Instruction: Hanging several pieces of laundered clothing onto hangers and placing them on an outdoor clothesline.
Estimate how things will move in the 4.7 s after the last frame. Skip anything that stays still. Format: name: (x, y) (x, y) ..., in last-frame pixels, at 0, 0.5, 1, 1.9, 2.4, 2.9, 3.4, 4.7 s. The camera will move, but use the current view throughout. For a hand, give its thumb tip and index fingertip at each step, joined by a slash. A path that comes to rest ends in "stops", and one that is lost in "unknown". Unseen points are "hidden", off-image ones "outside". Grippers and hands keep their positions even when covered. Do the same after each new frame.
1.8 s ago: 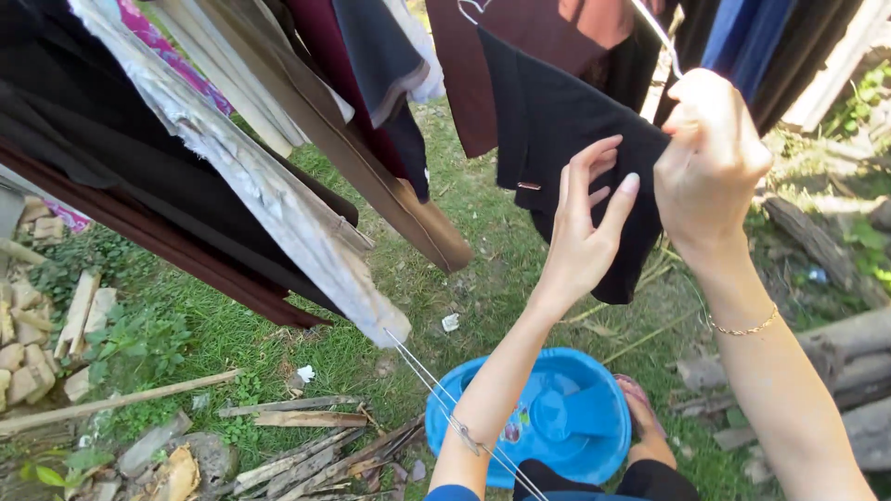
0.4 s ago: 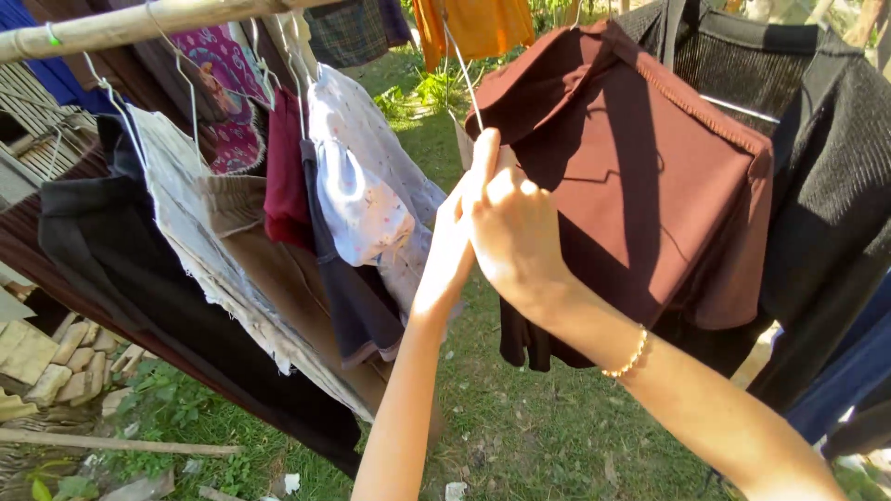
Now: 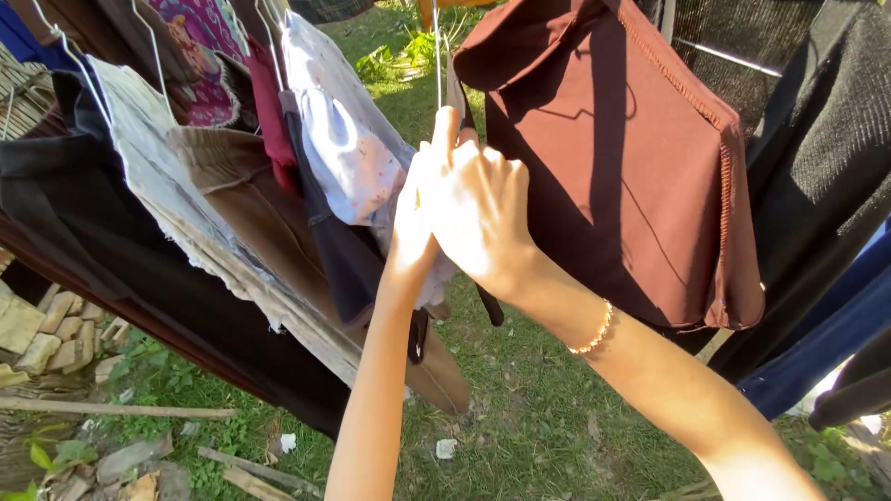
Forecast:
black garment: (482, 289) (460, 329) hidden hidden hidden hidden hidden hidden
wire hanger: (443, 90) (416, 103) hidden hidden hidden hidden hidden hidden
left hand: (447, 182)/(452, 162) (358, 212)/(361, 176) (209, 419)/(224, 402) outside outside outside outside outside
right hand: (430, 160)/(454, 138) (360, 194)/(355, 124) outside outside outside outside outside outside

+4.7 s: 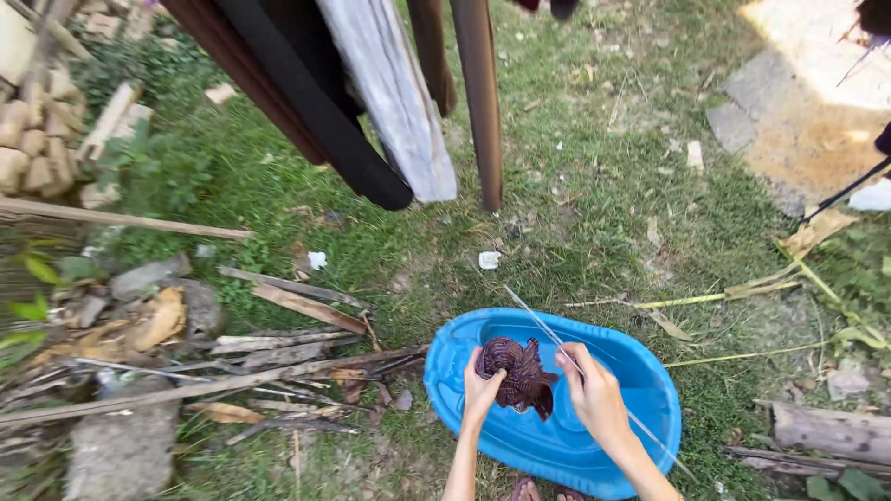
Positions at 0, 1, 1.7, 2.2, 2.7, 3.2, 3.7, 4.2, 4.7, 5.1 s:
wire hanger: (585, 373) outside hidden hidden hidden outside hidden outside outside outside
maroon striped shirt: (517, 374) outside hidden outside hidden hidden hidden outside outside outside
left hand: (507, 369)/(487, 344) (205, 368)/(232, 353) outside outside outside outside outside outside outside outside
right hand: (559, 361)/(562, 352) outside outside (186, 471)/(153, 377) outside outside outside outside outside outside

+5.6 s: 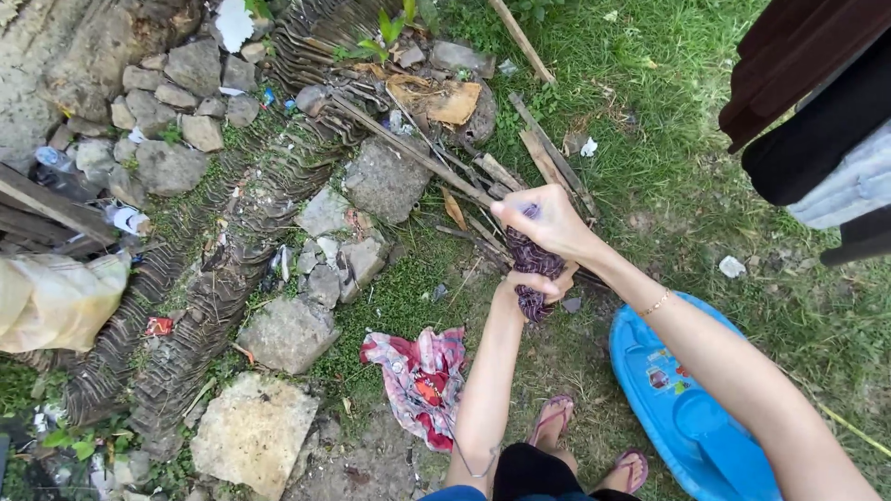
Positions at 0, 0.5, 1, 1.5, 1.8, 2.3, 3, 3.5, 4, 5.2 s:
wire hanger: (476, 469) (485, 457) (498, 453) (505, 448) (505, 451) (505, 446) (526, 439) (592, 471) (616, 485) (615, 475)
maroon striped shirt: (533, 260) (548, 230) (526, 201) (505, 206) (516, 208) (561, 215) (680, 266) (817, 388) outside (845, 387)
left hand: (548, 286)/(570, 272) (583, 253)/(580, 229) (571, 212)/(536, 204) (548, 201)/(529, 196) (562, 215)/(539, 200) (537, 222)/(553, 208) (595, 224)/(612, 210) (819, 356)/(795, 358) outside/(877, 404) (823, 301)/(806, 310)
right hand: (498, 208)/(513, 227) (583, 147)/(542, 159) (565, 202)/(540, 213) (556, 199)/(553, 228) (563, 204)/(563, 213) (598, 238)/(614, 214) (821, 344)/(838, 333) (872, 434)/(889, 425) outside outside

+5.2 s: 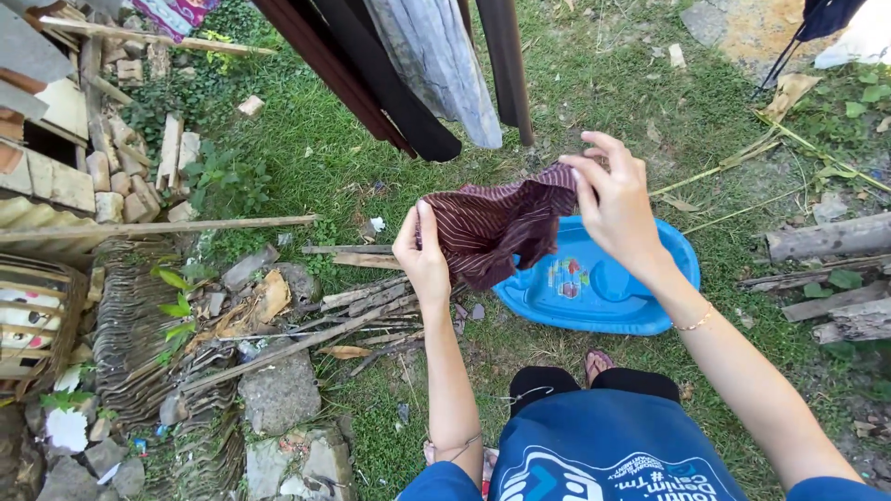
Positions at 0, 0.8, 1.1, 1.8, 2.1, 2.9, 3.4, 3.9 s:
wire hanger: (487, 424) outside hidden hidden hidden (442, 446) (411, 431) (407, 401)
maroon striped shirt: (498, 225) (454, 292) (434, 297) (415, 307) (422, 295) (446, 261) (478, 291) (477, 296)
left hand: (431, 207)/(441, 214) (379, 316)/(377, 300) (369, 331)/(370, 321) (350, 344)/(345, 327) (363, 316)/(357, 312) (434, 211)/(423, 222) (471, 277)/(449, 266) (489, 263)/(474, 260)
right hand: (581, 173)/(569, 160) (502, 223)/(470, 215) (480, 235)/(466, 224) (473, 229)/(465, 220) (476, 213)/(465, 198) (444, 403)/(452, 380) (435, 424)/(427, 386) (427, 409)/(416, 396)

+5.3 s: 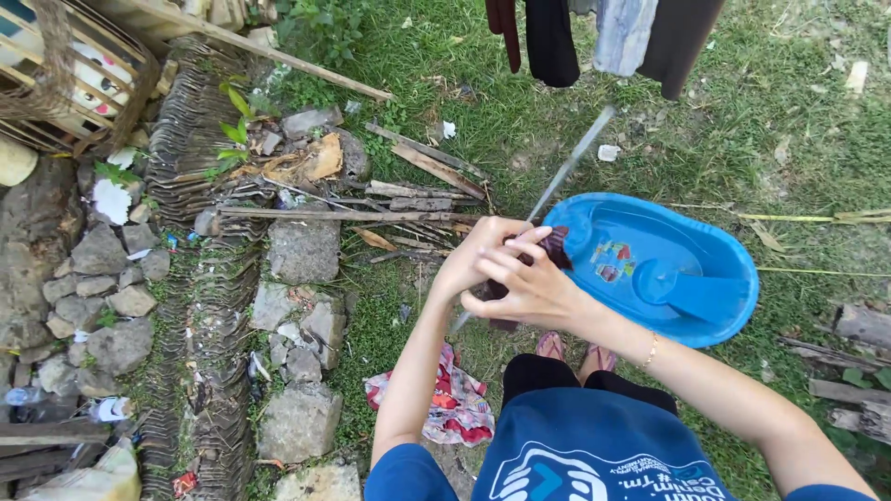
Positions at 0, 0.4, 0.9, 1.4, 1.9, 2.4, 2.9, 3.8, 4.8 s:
wire hanger: (536, 212) (529, 202) (527, 220) (485, 206) (458, 187) (485, 149) (586, 119) (669, 160) (550, 170)
maroon striped shirt: (536, 257) (557, 249) (523, 282) (499, 257) (545, 249) (506, 242) (492, 212) (519, 202) (518, 213)
left hand: (541, 236)/(530, 241) (538, 218)/(522, 248) (511, 234)/(513, 246) (487, 220)/(470, 197) (520, 214)/(506, 190) (481, 177)/(483, 169) (462, 148)/(461, 145) (487, 138)/(484, 126) (414, 138)/(423, 144)
right hand: (488, 299)/(471, 294) (502, 296)/(483, 288) (515, 253)/(510, 245) (500, 212)/(501, 206) (510, 192)/(519, 193) (543, 160)/(539, 164) (646, 162)/(626, 163) (734, 207)/(739, 209) (625, 179)/(614, 186)

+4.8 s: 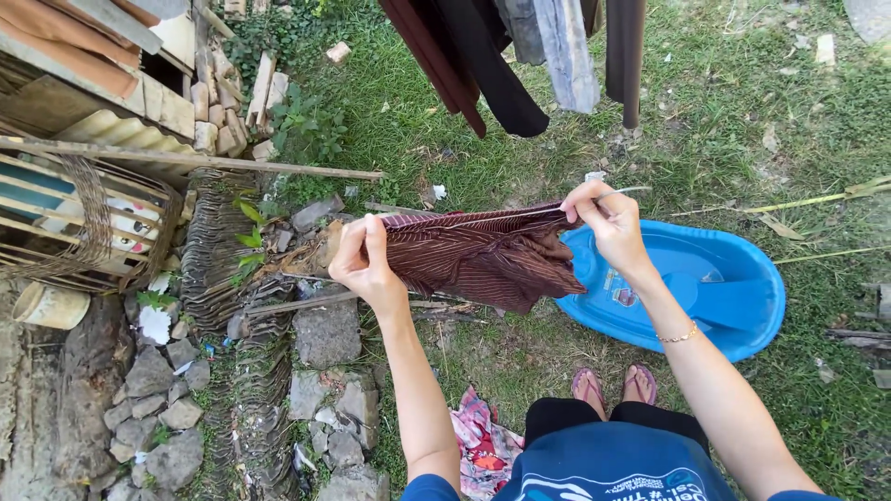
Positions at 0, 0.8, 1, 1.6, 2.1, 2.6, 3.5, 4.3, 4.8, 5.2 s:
wire hanger: (508, 212) (520, 209) (506, 236) (472, 237) (470, 234) (460, 192) (487, 200) (645, 177) (825, 214) outside
maroon striped shirt: (484, 257) (599, 222) (599, 232) (510, 278) (494, 282) (504, 258) (551, 261) (655, 311) (823, 315) outside
left hand: (371, 220)/(381, 222) (466, 265)/(467, 246) (467, 264)/(466, 258) (424, 277)/(422, 271) (424, 270)/(422, 266) (380, 264)/(378, 261) (432, 250)/(429, 244) (674, 241)/(668, 214) (844, 255)/(822, 254) outside/(890, 307)
right hand: (578, 201)/(569, 210) (512, 217)/(502, 217) (499, 230)/(478, 219) (550, 207)/(547, 186) (568, 202)/(562, 197) (535, 223)/(540, 214) (537, 236)/(546, 219) (681, 284)/(709, 252) outside outside

